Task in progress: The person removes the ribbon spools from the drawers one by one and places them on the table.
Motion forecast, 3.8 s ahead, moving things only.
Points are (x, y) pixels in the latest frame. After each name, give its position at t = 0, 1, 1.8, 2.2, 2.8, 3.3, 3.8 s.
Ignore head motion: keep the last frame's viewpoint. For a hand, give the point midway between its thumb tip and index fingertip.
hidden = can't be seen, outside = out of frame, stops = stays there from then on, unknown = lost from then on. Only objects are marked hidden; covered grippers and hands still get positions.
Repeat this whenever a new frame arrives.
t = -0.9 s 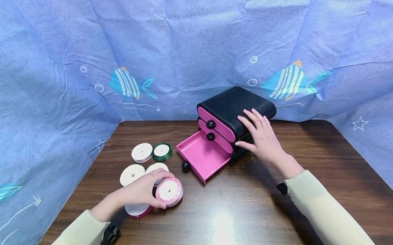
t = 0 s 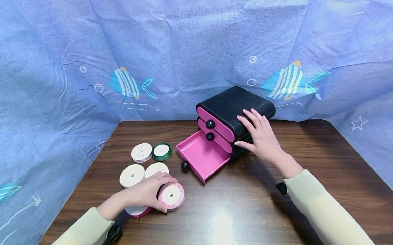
pink drawer with black knob: (203, 154) (203, 154) (204, 154) (206, 152) (209, 149) (215, 147) (228, 140)
left hand: (173, 198) (181, 165) (186, 166) (188, 161) (191, 158) (198, 155) (208, 148)

